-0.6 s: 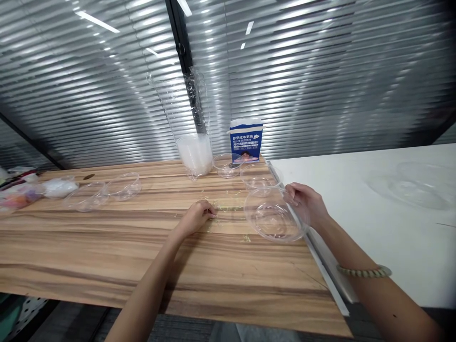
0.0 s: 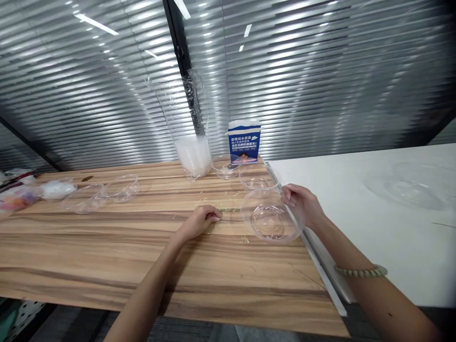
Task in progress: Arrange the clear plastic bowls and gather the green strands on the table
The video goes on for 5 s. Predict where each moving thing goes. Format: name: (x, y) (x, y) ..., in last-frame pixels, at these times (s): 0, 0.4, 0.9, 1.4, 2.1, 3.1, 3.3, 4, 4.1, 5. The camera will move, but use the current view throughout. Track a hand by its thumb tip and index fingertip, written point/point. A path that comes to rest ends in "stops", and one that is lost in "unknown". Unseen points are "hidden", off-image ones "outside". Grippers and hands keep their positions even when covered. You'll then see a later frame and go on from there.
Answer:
clear plastic bowl: (272, 215) (271, 217) (268, 218) (265, 219) (261, 220) (259, 220) (258, 221) (258, 220) (258, 220) (254, 219)
right hand: (287, 185)/(291, 198) (284, 187)/(290, 199) (282, 188)/(287, 200) (278, 191)/(284, 202) (274, 194)/(278, 204) (271, 196)/(277, 206) (271, 196)/(276, 206) (271, 197)/(276, 206) (271, 196)/(276, 206) (267, 200)/(273, 210)

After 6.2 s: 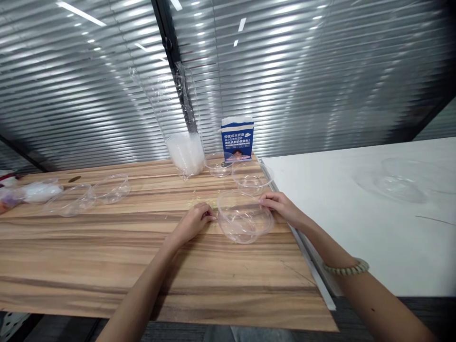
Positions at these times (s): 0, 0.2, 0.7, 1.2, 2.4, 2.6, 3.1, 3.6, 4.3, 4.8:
clear plastic bowl: (245, 217) (245, 216) (244, 217) (242, 215) (239, 213) stops
right hand: (258, 201)/(264, 210) (258, 201)/(264, 211) (257, 201)/(264, 210) (255, 205)/(258, 212) (253, 206)/(256, 212) stops

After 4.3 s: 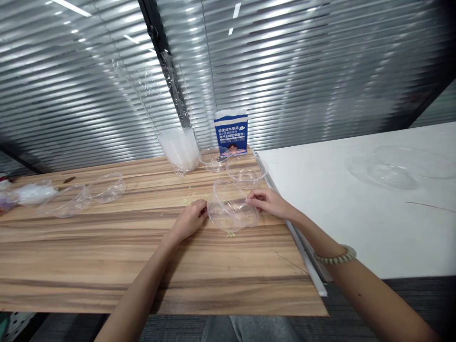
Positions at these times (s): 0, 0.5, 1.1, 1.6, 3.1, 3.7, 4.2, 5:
clear plastic bowl: (233, 206) (233, 205) (233, 205) (233, 202) (237, 195) stops
right hand: (246, 201)/(249, 208) (246, 201)/(249, 208) (246, 201)/(250, 207) (246, 200)/(249, 206) (251, 191)/(255, 197) stops

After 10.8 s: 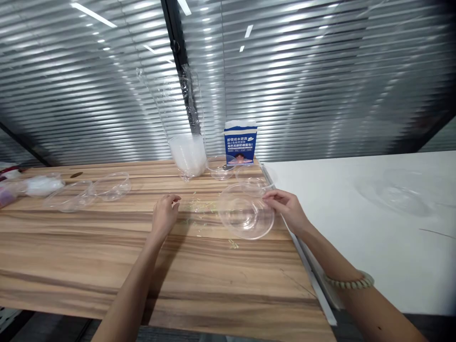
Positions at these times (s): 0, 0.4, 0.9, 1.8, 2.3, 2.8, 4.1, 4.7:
clear plastic bowl: (246, 212) (257, 208) (256, 209) (255, 213) (253, 214) stops
left hand: (178, 203)/(181, 200) (194, 208)/(198, 208) (196, 210)/(201, 210) (195, 210)/(200, 210) (200, 201)/(197, 198) (194, 195)/(208, 194) (205, 208)/(211, 211) (205, 209)/(210, 211)
right hand: (264, 200)/(263, 200) (274, 195)/(274, 195) (273, 196)/(273, 196) (270, 198)/(271, 198) (269, 198)/(269, 198) stops

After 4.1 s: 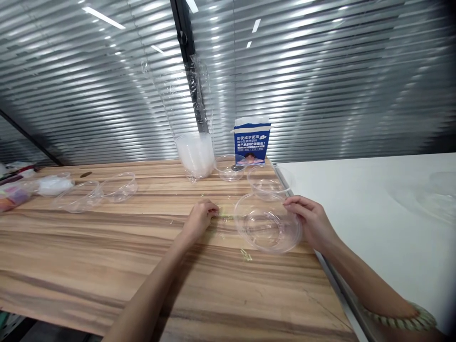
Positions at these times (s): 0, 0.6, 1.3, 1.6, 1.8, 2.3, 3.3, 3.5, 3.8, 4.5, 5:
left hand: (214, 212)/(220, 215) (214, 213)/(219, 215) (214, 214)/(219, 217) (217, 206)/(219, 208) (239, 208)/(241, 209) (222, 216)/(226, 217) (220, 219)/(222, 220) (223, 215)/(221, 215) (210, 203)/(208, 205) (206, 209)/(213, 210) (207, 208)/(212, 210)

